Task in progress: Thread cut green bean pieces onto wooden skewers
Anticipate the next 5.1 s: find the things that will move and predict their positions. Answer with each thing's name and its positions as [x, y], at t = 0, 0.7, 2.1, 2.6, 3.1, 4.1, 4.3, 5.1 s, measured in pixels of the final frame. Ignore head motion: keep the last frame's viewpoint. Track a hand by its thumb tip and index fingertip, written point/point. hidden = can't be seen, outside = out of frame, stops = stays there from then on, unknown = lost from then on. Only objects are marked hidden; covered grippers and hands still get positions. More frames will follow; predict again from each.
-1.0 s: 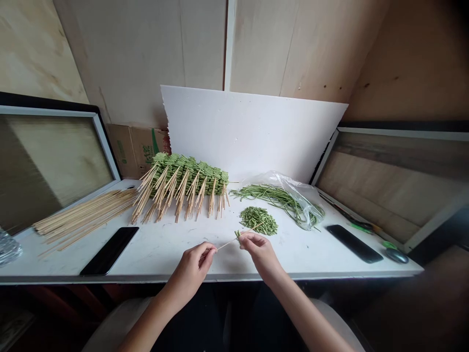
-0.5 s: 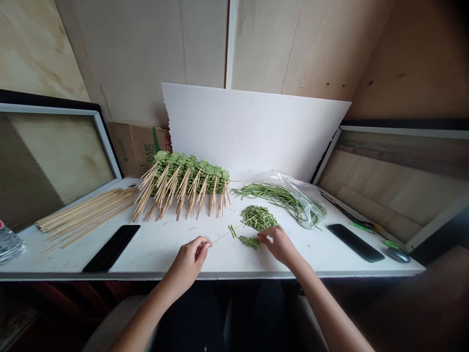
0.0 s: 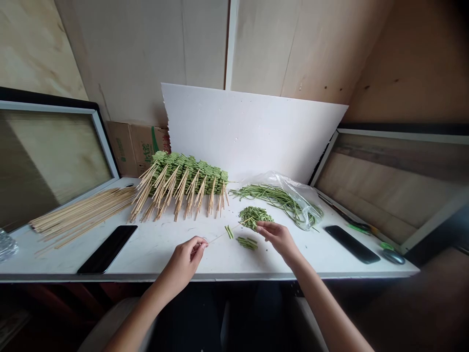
cut green bean piece: [257, 226] [255, 224] [235, 231] [234, 233] hidden hidden hidden hidden
cut green bean piece: hidden hidden hidden [251, 241] [256, 225] [252, 227] [251, 228] [234, 227]
right hand: [257, 228]/[256, 225] [264, 222]/[258, 222] [252, 230]/[248, 229] [253, 233]/[253, 235] [263, 222]/[259, 223] [257, 223]/[254, 224] [253, 226]/[249, 227] [253, 230]/[249, 229]

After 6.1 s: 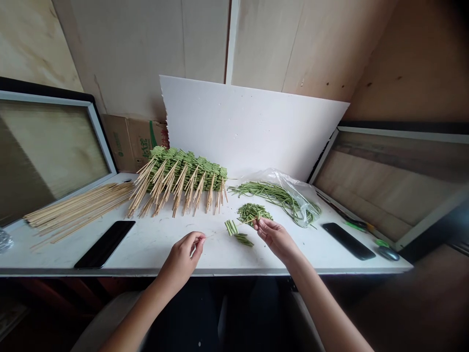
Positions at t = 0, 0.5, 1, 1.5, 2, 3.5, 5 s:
wooden skewer: [218, 234] [218, 234] [218, 234] [218, 235] [225, 241] [216, 232] [221, 237]
cut green bean piece: [256, 223] [256, 221] [254, 223] [253, 224] [258, 219] [231, 220] hidden
left hand: [203, 241]/[205, 241] [203, 241]/[205, 241] [202, 241]/[205, 240] [201, 242]/[205, 240] [208, 251]/[212, 251] [204, 242]/[207, 247] [208, 245]/[210, 251]
right hand: [260, 222]/[256, 220] [262, 219]/[256, 219] [258, 220]/[253, 222] [258, 220]/[253, 222] [263, 216]/[260, 218] [250, 228]/[247, 227] [259, 219]/[254, 219]

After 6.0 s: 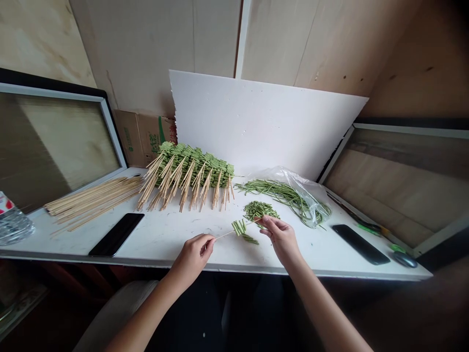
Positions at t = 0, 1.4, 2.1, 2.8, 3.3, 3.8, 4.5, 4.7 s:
wooden skewer: [226, 235] [230, 234] [230, 238] [230, 237] [222, 228] [221, 226] [225, 232] [226, 232]
cut green bean piece: [260, 220] [262, 219] [261, 220] [249, 229] [237, 217] [236, 217] hidden hidden
cut green bean piece: hidden hidden hidden hidden [244, 235] [247, 224] [258, 217] [256, 219]
left hand: [213, 242]/[216, 246] [219, 245]/[220, 244] [216, 247]/[222, 250] [215, 245]/[221, 246] [208, 238]/[211, 240] [207, 236]/[211, 238] [212, 240]/[214, 243] [212, 241]/[215, 243]
right hand: [265, 217]/[261, 217] [266, 217]/[263, 216] [262, 220]/[259, 220] [249, 228]/[249, 229] [247, 233]/[247, 234] [247, 225]/[248, 224] [262, 215]/[255, 214] [261, 215]/[254, 218]

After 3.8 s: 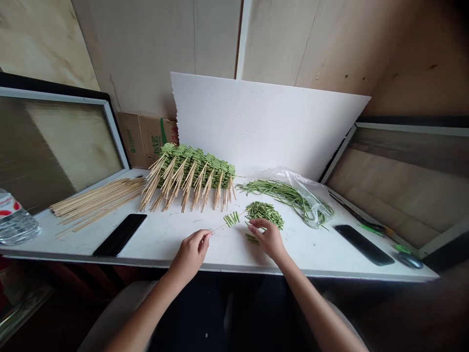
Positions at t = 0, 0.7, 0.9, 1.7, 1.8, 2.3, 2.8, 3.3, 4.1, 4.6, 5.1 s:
wooden skewer: [222, 226] [226, 232] [227, 232] [227, 233] [227, 233] [228, 234] [230, 234] [224, 229] [226, 231] stops
cut green bean piece: [248, 224] [259, 217] [257, 219] [258, 219] [258, 219] [256, 220] [248, 224] [241, 222] [243, 225] hidden hidden
cut green bean piece: hidden hidden hidden hidden hidden hidden hidden [248, 237] [257, 219] stops
left hand: [209, 236]/[212, 238] [213, 240]/[215, 243] [213, 241]/[216, 243] [213, 242]/[217, 245] [212, 242]/[217, 245] [212, 243]/[219, 244] [215, 243]/[221, 242] [209, 239]/[213, 241] stops
right hand: [249, 225]/[249, 224] [263, 215]/[256, 214] [262, 215]/[255, 218] [264, 216]/[258, 217] [264, 216]/[259, 217] [261, 217]/[257, 218] [251, 223]/[249, 225] [250, 235]/[249, 234] [263, 216]/[258, 217] [262, 218]/[258, 219] [260, 220]/[258, 219]

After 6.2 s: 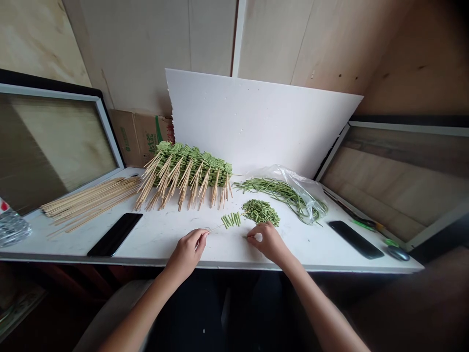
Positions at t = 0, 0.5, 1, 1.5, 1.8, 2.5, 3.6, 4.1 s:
cut green bean piece: [248, 238] [257, 217] [255, 216] [255, 216] [255, 217] [247, 222] [247, 222] hidden
cut green bean piece: hidden [251, 239] [251, 239] [251, 239] [251, 239] [251, 239] [264, 218] [258, 214]
right hand: [249, 237]/[247, 238] [260, 215]/[256, 216] [260, 215]/[256, 214] [260, 215]/[255, 215] [258, 216]/[254, 217] [251, 221]/[248, 220] [266, 212]/[264, 215] [263, 214]/[260, 212]

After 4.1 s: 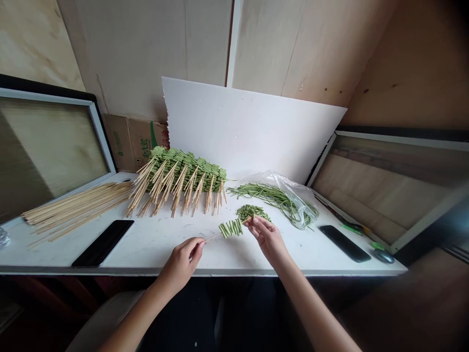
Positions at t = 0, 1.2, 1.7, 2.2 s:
cut green bean piece: [251, 220] [241, 229] hidden hidden
right hand: [256, 220]/[253, 217] [254, 222]/[252, 222] [252, 225]/[251, 223] [246, 229]/[244, 229]

